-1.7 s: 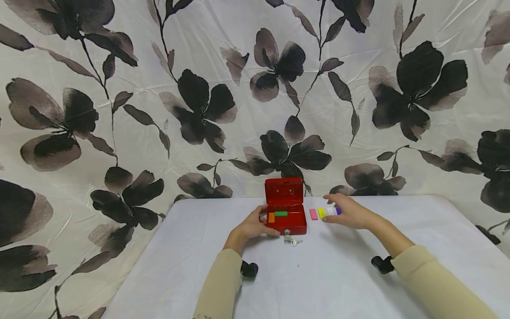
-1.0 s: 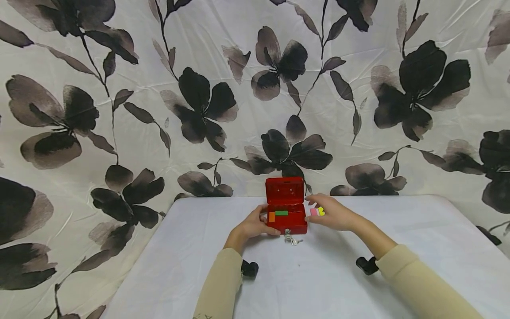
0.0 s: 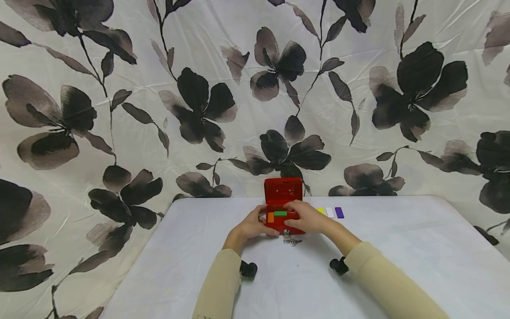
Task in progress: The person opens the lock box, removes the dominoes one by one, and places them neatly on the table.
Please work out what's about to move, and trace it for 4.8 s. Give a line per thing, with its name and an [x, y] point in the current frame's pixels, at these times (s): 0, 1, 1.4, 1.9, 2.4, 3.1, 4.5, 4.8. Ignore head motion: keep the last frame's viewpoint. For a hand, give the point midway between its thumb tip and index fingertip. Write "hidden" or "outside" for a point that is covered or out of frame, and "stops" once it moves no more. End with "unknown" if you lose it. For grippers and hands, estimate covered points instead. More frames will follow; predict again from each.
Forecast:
orange domino: [270, 217] [270, 217] [270, 217] [270, 217] [270, 219] [270, 220] [276, 217] [281, 214]
right hand: [276, 215] [267, 217] [265, 217] [263, 217] [263, 219] [262, 220] [266, 217] [271, 216]

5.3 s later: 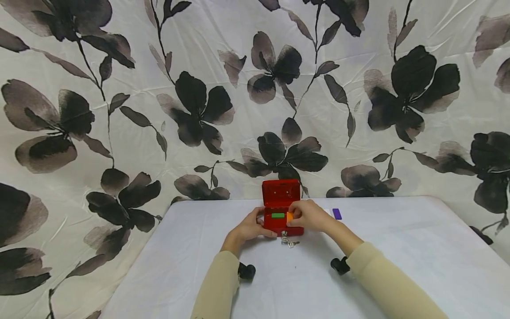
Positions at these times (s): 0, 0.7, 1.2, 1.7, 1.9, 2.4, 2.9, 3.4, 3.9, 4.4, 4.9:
orange domino: [290, 216] [312, 214] [335, 210] [347, 210] stops
right hand: [280, 218] [303, 214] [324, 211] [336, 211] [338, 213] [336, 213] [336, 213] [336, 213] [340, 213] [328, 210] [314, 210]

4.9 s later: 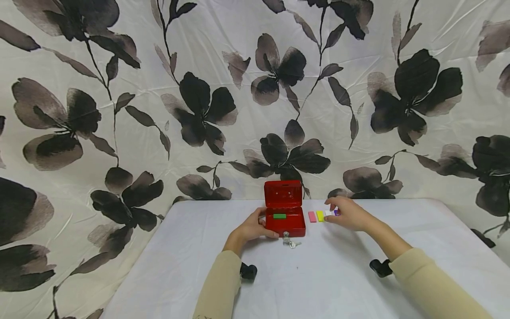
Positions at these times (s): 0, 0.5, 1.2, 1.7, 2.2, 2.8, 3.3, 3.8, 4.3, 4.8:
right hand: [316, 211] [302, 215] [285, 216] [279, 218] [275, 220] [271, 220] [266, 220] stops

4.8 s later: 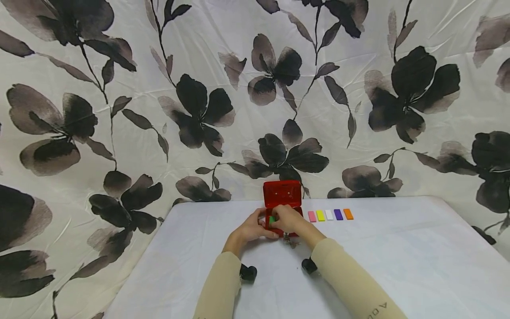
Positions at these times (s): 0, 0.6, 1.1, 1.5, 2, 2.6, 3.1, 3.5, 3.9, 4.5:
green domino: [273, 220] [278, 217] [290, 217] [305, 214] [336, 208] [357, 210] stops
right hand: [263, 221] [269, 219] [281, 218] [295, 215] [325, 209] [346, 212] stops

